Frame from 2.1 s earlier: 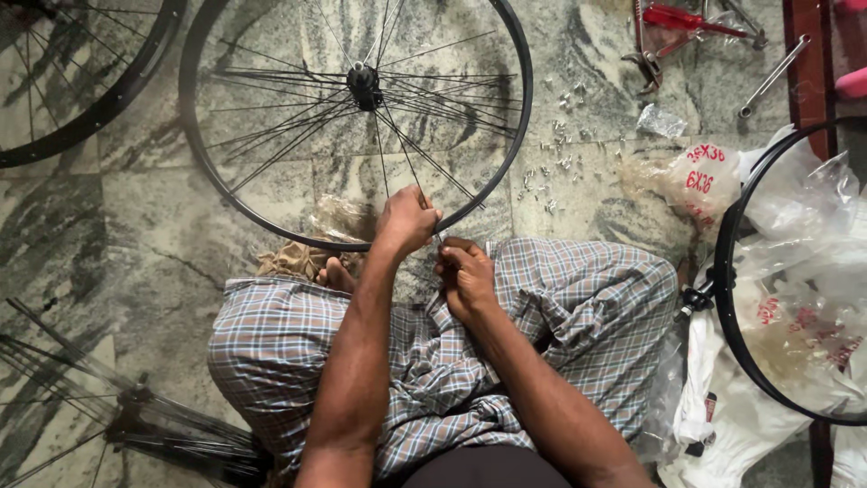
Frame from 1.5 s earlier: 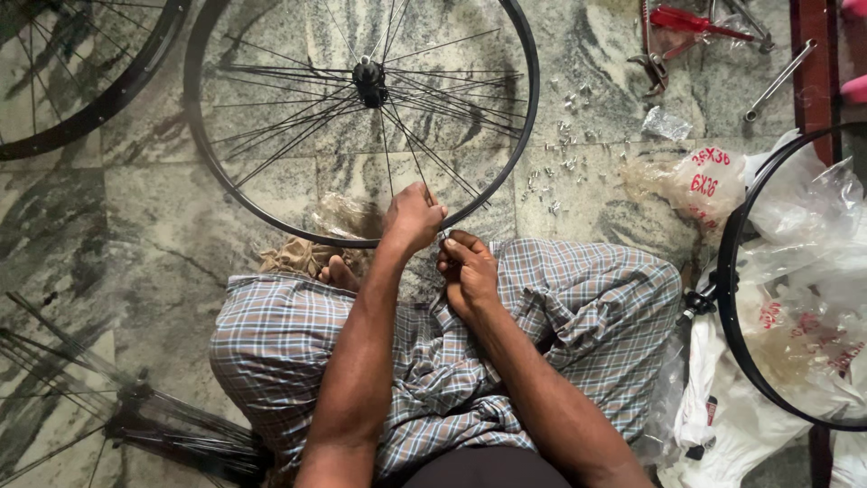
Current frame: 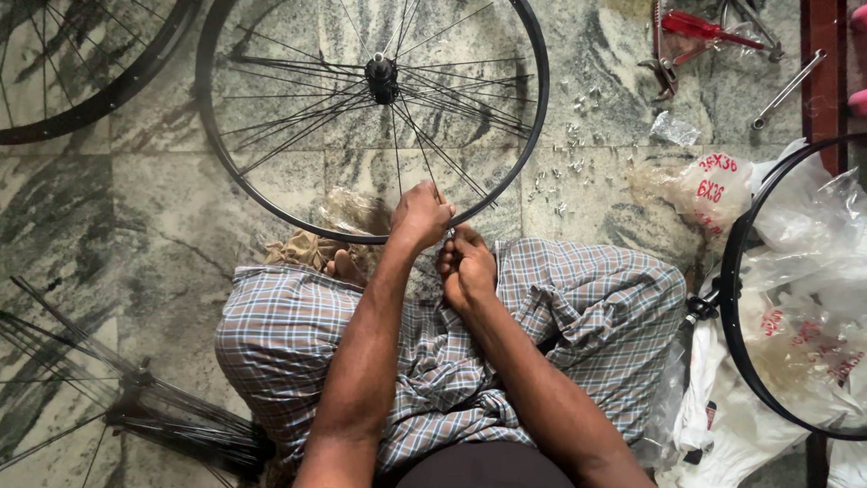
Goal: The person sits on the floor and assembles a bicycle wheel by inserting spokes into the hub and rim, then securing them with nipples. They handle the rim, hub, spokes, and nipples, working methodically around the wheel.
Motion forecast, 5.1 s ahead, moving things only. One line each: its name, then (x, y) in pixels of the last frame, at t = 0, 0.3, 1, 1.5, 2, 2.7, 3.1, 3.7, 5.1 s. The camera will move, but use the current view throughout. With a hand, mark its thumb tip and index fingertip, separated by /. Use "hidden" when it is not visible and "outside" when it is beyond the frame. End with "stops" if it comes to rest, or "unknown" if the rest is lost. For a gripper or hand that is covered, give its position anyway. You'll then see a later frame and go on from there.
left hand: (455, 207)/(439, 206) (455, 208)/(440, 208) (453, 209)/(438, 208) (454, 212)/(439, 211) (425, 217)/(403, 206) (463, 234)/(456, 218) (460, 236)/(457, 222) (456, 232)/(459, 222) (456, 225)/(457, 220)
right hand: (460, 231)/(456, 225) (463, 232)/(462, 227) (461, 231)/(458, 227) (454, 234)/(454, 234) (487, 237)/(485, 229) (470, 236)/(469, 231) (472, 239)/(470, 232) (472, 238)/(470, 233) (476, 227)/(470, 225)

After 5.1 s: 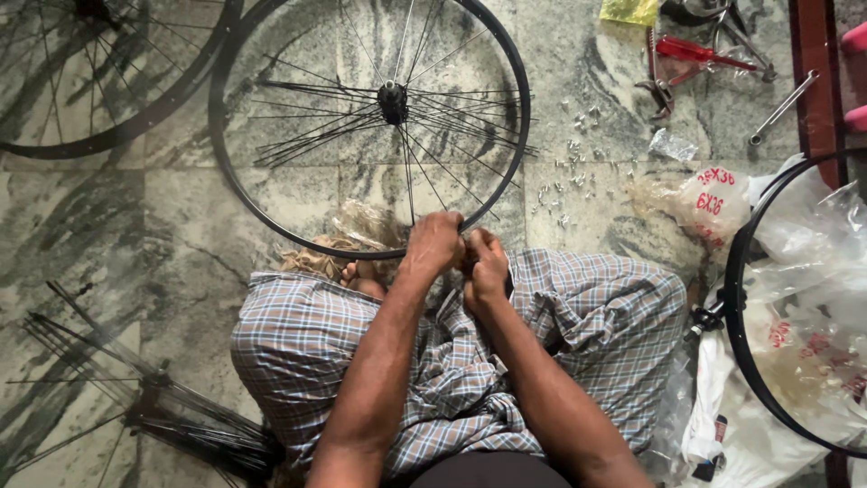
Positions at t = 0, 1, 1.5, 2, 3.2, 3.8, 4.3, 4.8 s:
partly laced black bicycle wheel: (375, 103) (398, 115) (393, 128) (391, 132) (389, 131) (381, 116) stops
left hand: (456, 232)/(457, 227) (440, 257)/(435, 263) (454, 165)/(441, 167) (440, 130)/(441, 130) (469, 205)/(477, 214) (461, 213)/(459, 227) (466, 215)/(461, 228) (471, 221)/(464, 234)
right hand: (475, 235)/(469, 233) (557, 187)/(560, 177) (538, 196)/(542, 193) (541, 192)/(544, 191) (528, 198)/(530, 197) (480, 248)/(484, 241) (478, 243)/(479, 239) (478, 240)/(478, 236)

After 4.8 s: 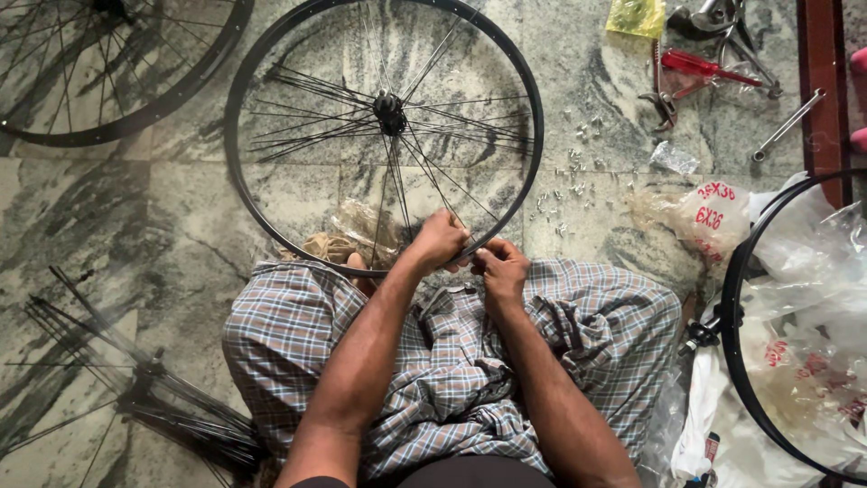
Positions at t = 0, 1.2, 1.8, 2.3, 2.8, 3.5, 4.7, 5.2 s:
left hand: (472, 231)/(466, 243) (471, 226)/(464, 229) (474, 223)/(468, 228) (475, 221)/(468, 225) (475, 221)/(468, 225) (475, 221)/(466, 225) (474, 223)/(464, 225) (474, 223)/(457, 224)

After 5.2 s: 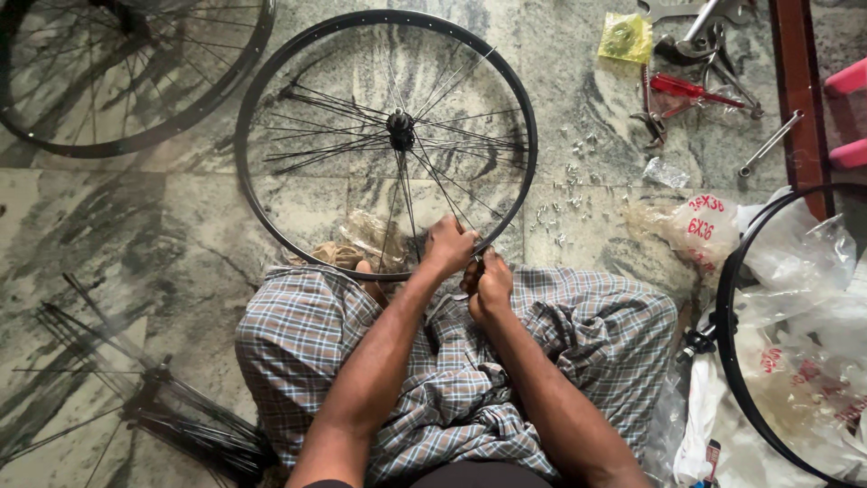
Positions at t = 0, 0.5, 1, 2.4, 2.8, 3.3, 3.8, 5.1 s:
partly laced black bicycle wheel: (389, 141) (403, 149) (423, 152) (416, 148) stops
left hand: (475, 234)/(460, 236) (488, 270)/(480, 255) (458, 282)/(454, 278) (458, 274)/(458, 270) (457, 276)/(458, 271) (455, 274)/(455, 272) (490, 249)/(466, 256) (493, 245)/(487, 248)
right hand: (489, 250)/(480, 255) (520, 255)/(529, 242) (536, 244)/(537, 238) (527, 233)/(525, 253) (544, 241)/(549, 227) (546, 232)/(542, 227) (520, 239)/(518, 240) (515, 247)/(517, 249)

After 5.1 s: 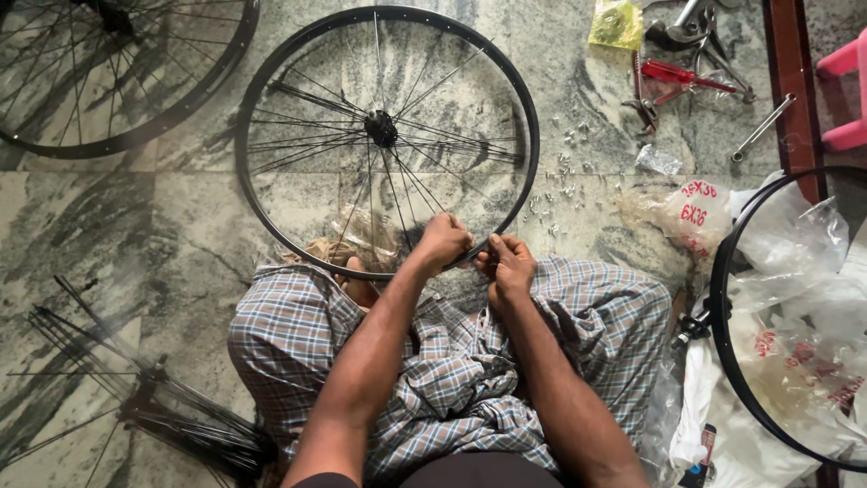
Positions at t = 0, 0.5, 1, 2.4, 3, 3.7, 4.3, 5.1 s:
left hand: (473, 235)/(467, 238) (463, 232)/(458, 238) (457, 236)/(452, 243) (462, 232)/(455, 240) (464, 230)/(457, 242) (464, 228)/(457, 240) (464, 232)/(455, 241) (476, 271)/(466, 244)
right hand: (496, 237)/(498, 239) (483, 238)/(484, 242) (481, 239)/(482, 241) (468, 258)/(469, 255) (471, 257)/(472, 253) (480, 245)/(471, 250) (476, 253)/(474, 247) (507, 248)/(493, 255)

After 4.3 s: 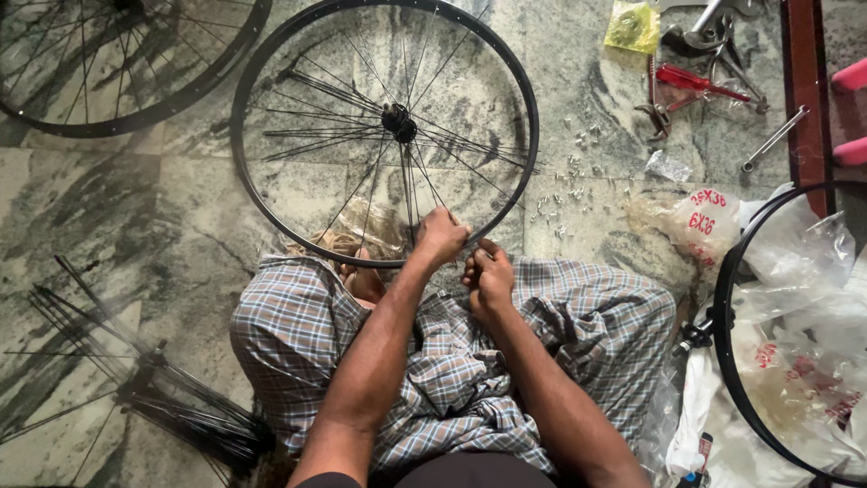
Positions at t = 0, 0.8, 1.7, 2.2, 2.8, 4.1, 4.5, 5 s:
partly laced black bicycle wheel: (387, 129) (393, 139) (410, 139) (410, 135) (411, 143) (400, 129) stops
left hand: (470, 229)/(460, 239) (481, 270)/(472, 242) (466, 185)/(450, 182) (438, 165)/(446, 170) (449, 188)/(450, 190) (482, 231)/(479, 242) (470, 236)/(464, 245) (475, 239)/(465, 241)
right hand: (480, 251)/(478, 245) (511, 246)/(496, 253) (480, 146)/(482, 127) (476, 139)/(486, 161) (469, 158)/(472, 161) (536, 231)/(536, 225) (534, 225)/(535, 224) (528, 221)/(530, 220)

